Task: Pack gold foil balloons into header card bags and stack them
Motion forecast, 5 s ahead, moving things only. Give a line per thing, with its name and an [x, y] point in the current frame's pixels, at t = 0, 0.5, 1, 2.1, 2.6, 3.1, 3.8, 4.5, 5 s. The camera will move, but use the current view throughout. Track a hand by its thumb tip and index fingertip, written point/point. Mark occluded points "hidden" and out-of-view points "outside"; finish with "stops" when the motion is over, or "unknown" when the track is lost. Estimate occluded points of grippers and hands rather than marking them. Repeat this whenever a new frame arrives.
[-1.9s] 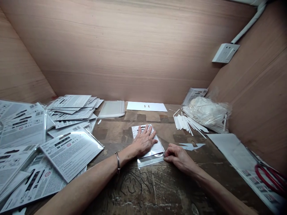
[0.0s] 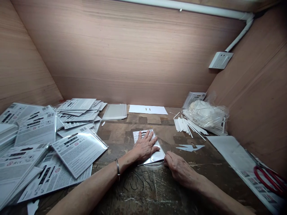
right hand: [170, 163]/[167, 168] [172, 162]/[170, 165] [169, 163]/[168, 166] [167, 163]/[167, 167] [167, 164]/[165, 167] [166, 164]/[165, 165] [167, 165]/[164, 168] [161, 154]/[154, 148] [161, 155]/[155, 148]

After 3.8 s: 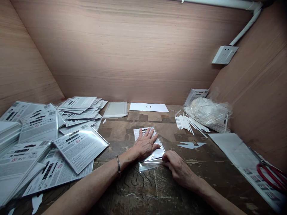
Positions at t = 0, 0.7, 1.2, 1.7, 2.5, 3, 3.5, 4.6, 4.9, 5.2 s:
balloon card in clear bag: [149, 147] [147, 146] [147, 145] [148, 147] [147, 145] [145, 152] [147, 151] [147, 147] stops
left hand: [161, 146]/[159, 135] [164, 172]/[165, 167] [165, 172]/[164, 168] unknown
right hand: [168, 162]/[165, 165] [161, 152]/[155, 145] [162, 153]/[155, 145] [162, 150]/[155, 145] [164, 150]/[155, 145] [162, 154]/[153, 148] [162, 152]/[157, 148] [150, 167]/[148, 173] [154, 186]/[155, 188] [205, 145]/[199, 145]

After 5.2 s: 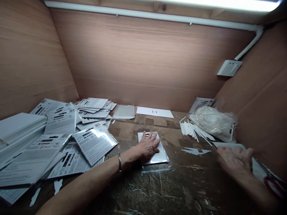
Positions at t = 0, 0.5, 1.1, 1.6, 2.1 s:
balloon card in clear bag: [152, 149] [153, 149] [152, 149] [142, 148] [88, 150]
left hand: [160, 150]/[160, 141] [162, 153]/[161, 143] [161, 160]/[161, 145] [126, 163]/[124, 144] [34, 167]/[19, 158]
right hand: [210, 151]/[204, 151] [170, 162]/[169, 165] [164, 155]/[166, 155] [154, 151]/[158, 155] [103, 140]/[106, 141]

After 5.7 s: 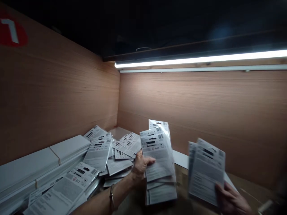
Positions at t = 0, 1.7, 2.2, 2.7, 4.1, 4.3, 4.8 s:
bunch of packaged balloons: [158, 161] [187, 197] [191, 198] [192, 192] outside outside outside
small loose stack of balloon packets: hidden outside outside hidden [165, 198] stops
left hand: [155, 160]/[154, 149] [181, 192]/[173, 180] outside unknown
right hand: [215, 184]/[209, 173] [197, 200]/[200, 195] [199, 200]/[202, 206] [206, 200]/[216, 186] unknown

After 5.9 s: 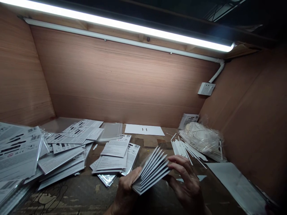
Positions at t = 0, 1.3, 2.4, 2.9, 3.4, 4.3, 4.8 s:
bunch of packaged balloons: [152, 171] [150, 171] [81, 187] [92, 189] [157, 194] [131, 194] outside
left hand: [144, 179]/[147, 176] [142, 178]/[144, 183] [83, 201]/[91, 181] [88, 204]/[95, 184] [147, 213]/[146, 183] outside/[149, 196] [127, 192]/[138, 178]
right hand: [173, 174]/[168, 169] [165, 168]/[160, 162] unknown

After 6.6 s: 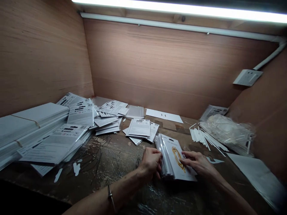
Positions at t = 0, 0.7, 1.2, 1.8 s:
bunch of packaged balloons: [175, 159] [175, 157] [176, 154] [178, 154]
left hand: [163, 154]/[164, 159] [175, 156]/[179, 163] [180, 152]/[186, 157] [195, 148]/[182, 143]
right hand: [181, 158]/[180, 153] [185, 157]/[181, 154] [186, 157]/[181, 154] [187, 158]/[182, 155]

